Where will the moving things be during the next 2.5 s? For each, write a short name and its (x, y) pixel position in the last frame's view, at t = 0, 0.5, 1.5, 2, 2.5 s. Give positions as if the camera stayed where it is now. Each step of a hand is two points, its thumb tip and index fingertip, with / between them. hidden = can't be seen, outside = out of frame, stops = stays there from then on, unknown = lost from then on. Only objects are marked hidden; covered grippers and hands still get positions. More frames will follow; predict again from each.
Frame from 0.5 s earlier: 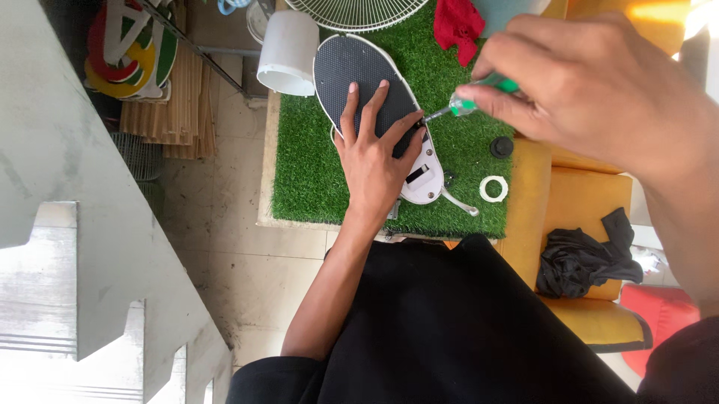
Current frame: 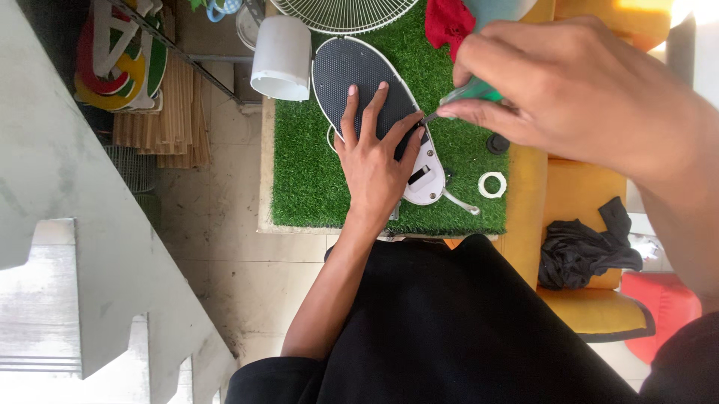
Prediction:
green-handled screwdriver: (472, 94) (477, 108) (481, 106) (470, 110) (482, 106)
left hand: (420, 133)/(419, 116) (385, 150)/(319, 124) (398, 152)/(345, 121) stops
right hand: (465, 124)/(482, 87) (484, 128)/(481, 105) (489, 127)/(486, 96) (481, 135)/(473, 106) (489, 122)/(494, 91)

